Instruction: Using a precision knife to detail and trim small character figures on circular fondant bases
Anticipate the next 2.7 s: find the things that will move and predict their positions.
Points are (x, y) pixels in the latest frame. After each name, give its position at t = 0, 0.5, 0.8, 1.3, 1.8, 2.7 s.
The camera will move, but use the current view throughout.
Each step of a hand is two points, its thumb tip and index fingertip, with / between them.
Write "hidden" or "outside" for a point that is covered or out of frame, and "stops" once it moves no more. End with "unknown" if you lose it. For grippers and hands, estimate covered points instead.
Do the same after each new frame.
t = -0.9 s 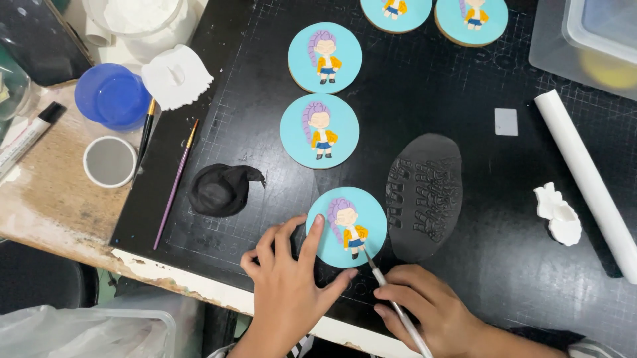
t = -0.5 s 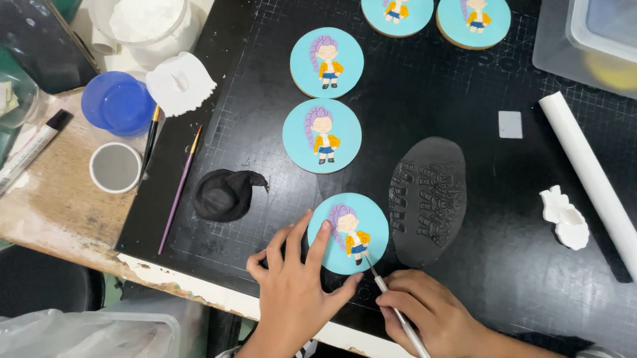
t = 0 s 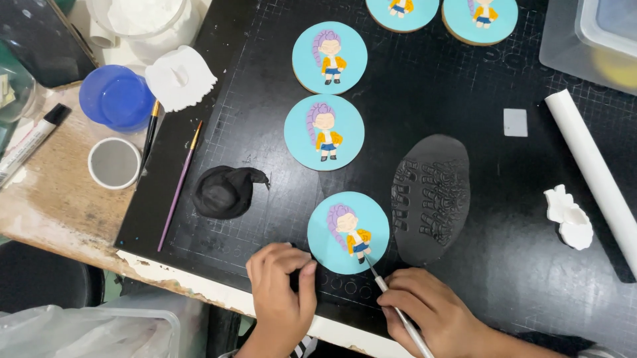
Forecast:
silver precision knife: (398, 310) (397, 311) (397, 310) (396, 313) (390, 315) (448, 332)
left hand: (308, 264)/(308, 262) (305, 276)/(305, 292) (306, 277)/(304, 295) (306, 277)/(304, 295) (306, 277)/(304, 295) (369, 321)/(369, 316)
right hand: (382, 306)/(381, 300) (381, 307)/(381, 301) (380, 307)/(381, 301) (376, 308)/(379, 301) (371, 305)/(376, 302) (412, 332)/(399, 344)

